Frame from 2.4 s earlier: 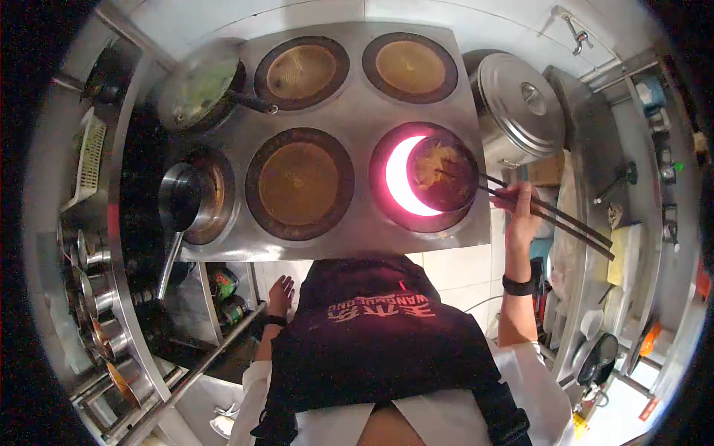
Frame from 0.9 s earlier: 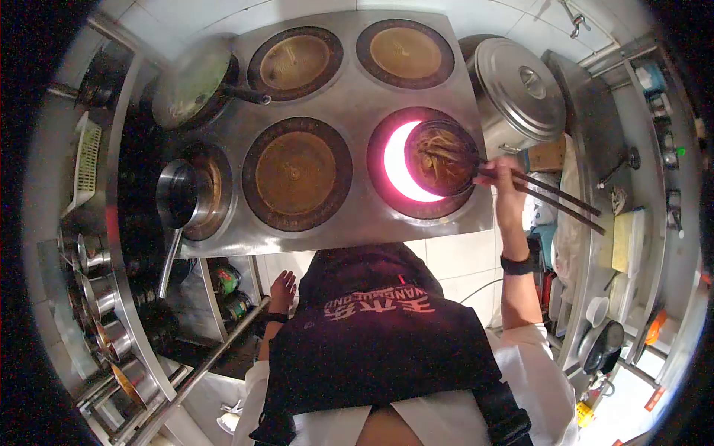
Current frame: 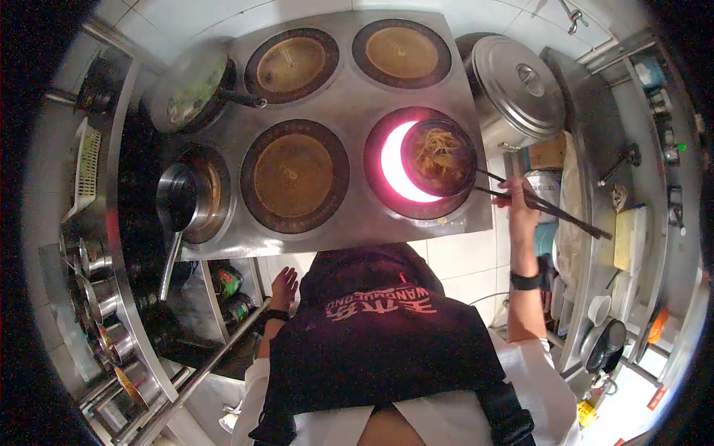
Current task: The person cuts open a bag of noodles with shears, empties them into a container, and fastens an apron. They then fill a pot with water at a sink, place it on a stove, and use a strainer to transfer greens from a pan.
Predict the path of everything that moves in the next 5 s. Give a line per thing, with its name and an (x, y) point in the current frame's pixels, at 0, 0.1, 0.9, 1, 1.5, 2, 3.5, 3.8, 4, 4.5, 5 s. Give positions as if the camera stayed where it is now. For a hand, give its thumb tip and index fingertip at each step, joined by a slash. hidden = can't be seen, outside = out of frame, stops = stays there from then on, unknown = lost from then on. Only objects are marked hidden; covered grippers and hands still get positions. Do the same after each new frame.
long dark chopsticks: (532, 201) (523, 199) (504, 207) (512, 202) (511, 204) (518, 203) (508, 191) (530, 194) (517, 195) (531, 197) (535, 195)
right hand: (520, 179)/(509, 187) (518, 181)/(506, 187) (478, 186)/(475, 192) (488, 182)/(484, 188) (515, 187)/(501, 190) (538, 191)/(524, 197) (501, 171)/(492, 178) (521, 175)/(510, 180) (504, 176)/(494, 182) (516, 177)/(508, 181) (524, 179)/(517, 186)

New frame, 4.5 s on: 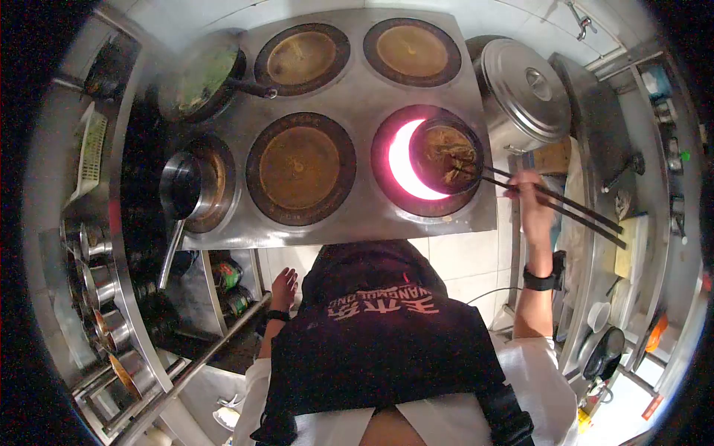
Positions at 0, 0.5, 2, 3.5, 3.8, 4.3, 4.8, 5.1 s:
long dark chopsticks: (538, 196) (541, 194) (269, 380) hidden hidden hidden hidden hidden
left hand: (286, 274)/(288, 268) (289, 277)/(292, 269) (294, 398)/(299, 387) unknown
right hand: (523, 176)/(515, 180) (530, 179)/(523, 186) (255, 368)/(236, 366) unknown

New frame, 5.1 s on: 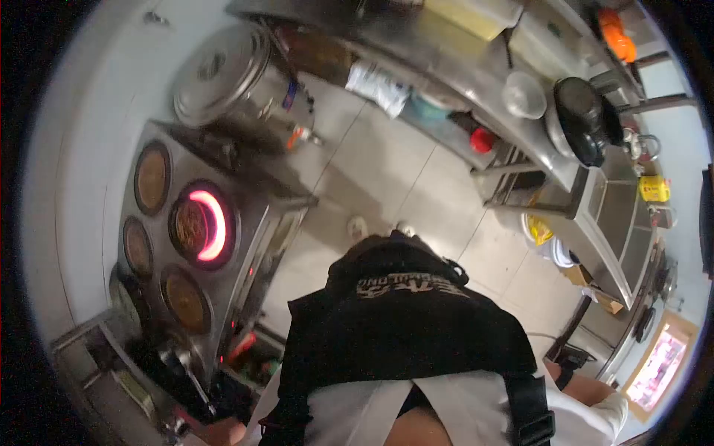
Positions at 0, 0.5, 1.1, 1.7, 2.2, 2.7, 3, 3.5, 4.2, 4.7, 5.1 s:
left hand: (287, 323)/(300, 317) (326, 318)/(336, 318) (366, 276)/(361, 281) (365, 284)/(365, 275) (372, 295)/(374, 271) (377, 276)/(380, 267) (381, 280)/(386, 268) (368, 268)/(372, 266) (398, 284)/(390, 262) (399, 288)/(394, 255) (386, 282)/(384, 253)
right hand: (490, 327)/(489, 336) (485, 304)/(485, 311) (462, 272)/(457, 276) (475, 266)/(466, 266) (462, 273)/(455, 270) (462, 272)/(456, 270) (458, 276)/(452, 273) (468, 269)/(456, 263) (460, 276)/(464, 263) (467, 272)/(460, 263) (476, 260)/(463, 263)

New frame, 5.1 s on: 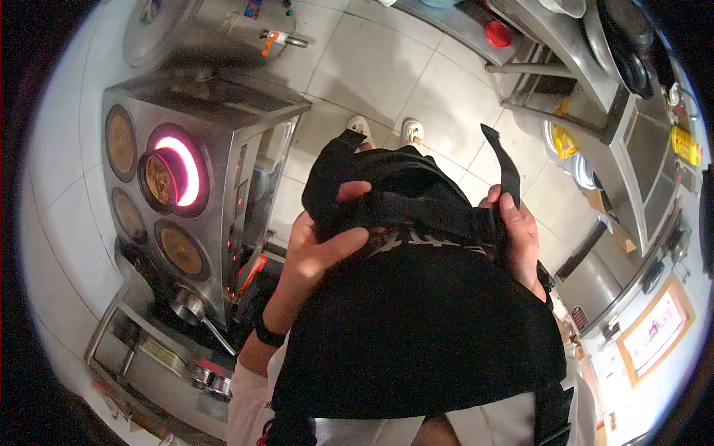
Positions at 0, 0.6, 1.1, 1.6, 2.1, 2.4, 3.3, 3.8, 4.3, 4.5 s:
left hand: (369, 238)/(366, 186) (377, 238)/(373, 196) (409, 222)/(393, 178) (477, 249)/(470, 230) (470, 245)/(473, 216) (462, 247)/(470, 211) (466, 251)/(472, 211) (471, 255)/(472, 213) (474, 254)/(464, 224) (471, 258)/(461, 228)
right hand: (509, 198)/(489, 199) (558, 173)/(540, 191) (566, 161)/(551, 178) (573, 184)/(561, 199) (574, 195)/(551, 207) (519, 201)/(529, 183) (483, 259)/(481, 233) (495, 230)/(500, 224) (495, 238)/(502, 231) (490, 246)/(494, 230)

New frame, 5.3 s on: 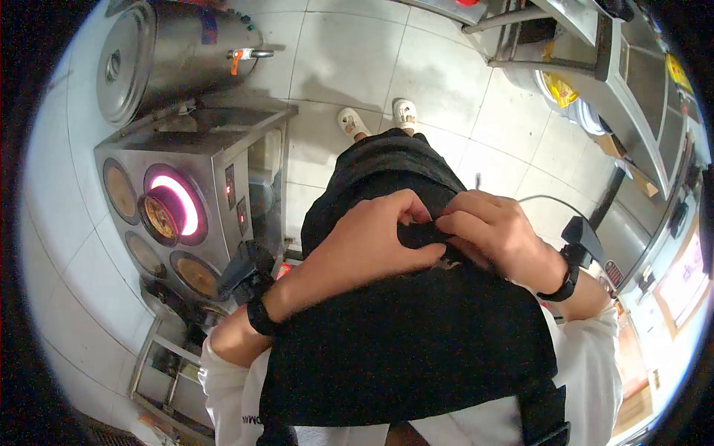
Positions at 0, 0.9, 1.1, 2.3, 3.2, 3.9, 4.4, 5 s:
left hand: (434, 254)/(419, 221) (434, 262)/(418, 228) (437, 265)/(423, 226) (295, 268)/(291, 250) (329, 285)/(314, 254) (320, 284)/(318, 266) (336, 293)/(335, 274) (356, 299)/(344, 265)
right hand: (457, 242)/(454, 227) (537, 254)/(544, 248) (533, 265)/(540, 258) (315, 300)/(293, 261) (334, 293)/(314, 250) (338, 301)/(316, 265) (359, 298)/(331, 266) (361, 293)/(348, 273)

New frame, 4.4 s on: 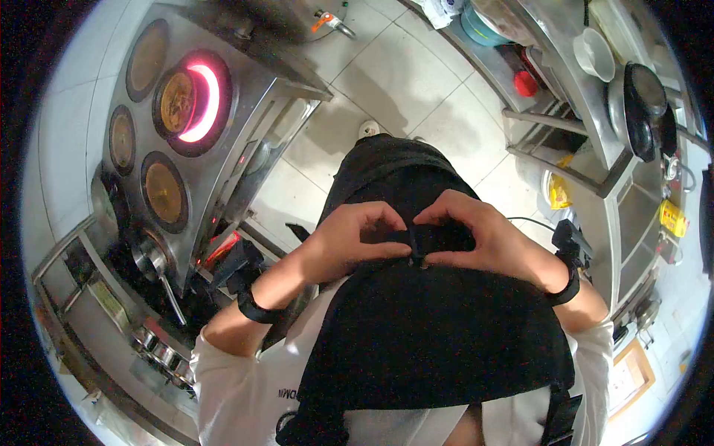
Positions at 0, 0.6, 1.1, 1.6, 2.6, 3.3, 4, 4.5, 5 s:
left hand: (406, 252)/(403, 236) (417, 266)/(413, 231) (415, 259)/(406, 226) (416, 253)/(405, 220) (399, 235)/(390, 236) (374, 206)/(372, 220) (339, 246)/(343, 233) (428, 237)/(448, 203) (415, 202)/(412, 187)
right hand: (433, 261)/(422, 221) (443, 254)/(436, 233) (434, 248)/(433, 236) (441, 236)/(440, 226) (436, 219)/(429, 202) (408, 259)/(403, 221) (468, 208)/(463, 188) (507, 254)/(514, 237) (562, 203)/(563, 195)

